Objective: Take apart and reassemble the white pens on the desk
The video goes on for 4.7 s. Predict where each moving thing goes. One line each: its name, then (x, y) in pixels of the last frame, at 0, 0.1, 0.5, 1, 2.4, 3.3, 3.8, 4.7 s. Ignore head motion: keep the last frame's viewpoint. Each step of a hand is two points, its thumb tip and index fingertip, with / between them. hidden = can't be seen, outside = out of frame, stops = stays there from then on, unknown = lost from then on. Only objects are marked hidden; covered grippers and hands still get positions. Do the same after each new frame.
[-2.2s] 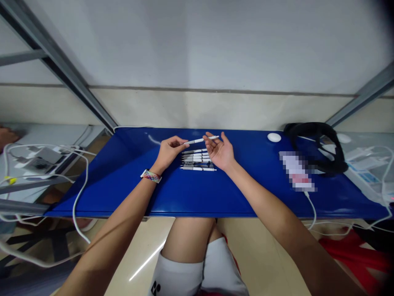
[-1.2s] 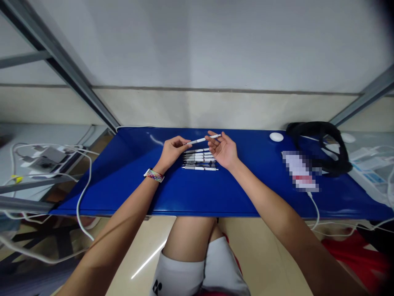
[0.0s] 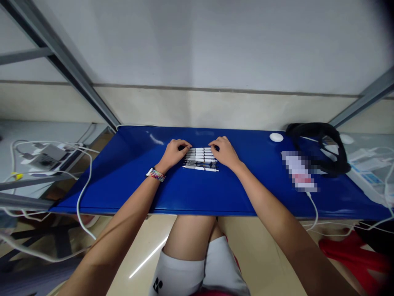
white pen: (201, 169) (201, 169) (200, 168) (198, 173) (200, 143) (200, 141) (199, 141) (202, 137)
left hand: (190, 147)/(193, 149) (190, 147)/(192, 148) (188, 145)/(191, 145) (188, 145)/(190, 146) (189, 138)/(187, 150) (192, 142)/(192, 143) (192, 146)/(190, 143) (188, 140)/(187, 140)
right hand: (213, 146)/(207, 146) (212, 146)/(207, 142) (195, 174)/(194, 173) (195, 174)/(191, 170) (208, 143)/(209, 142) (212, 139)/(212, 139) (212, 140)/(213, 138) (222, 137)/(221, 135)

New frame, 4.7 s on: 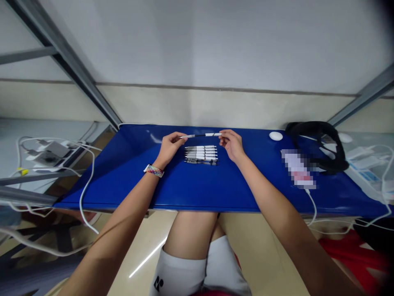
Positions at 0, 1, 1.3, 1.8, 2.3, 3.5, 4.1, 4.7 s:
left hand: (189, 138)/(188, 138) (187, 135)/(188, 144) (187, 136)/(187, 142) (189, 136)/(188, 150) (191, 140)/(191, 133) (192, 141)/(192, 139) stops
right hand: (222, 135)/(222, 133) (227, 134)/(225, 133) (227, 134)/(225, 133) (212, 139)/(212, 137) (214, 138)/(213, 137) (214, 138)/(213, 138) (217, 135)/(212, 135) (220, 129)/(214, 132)

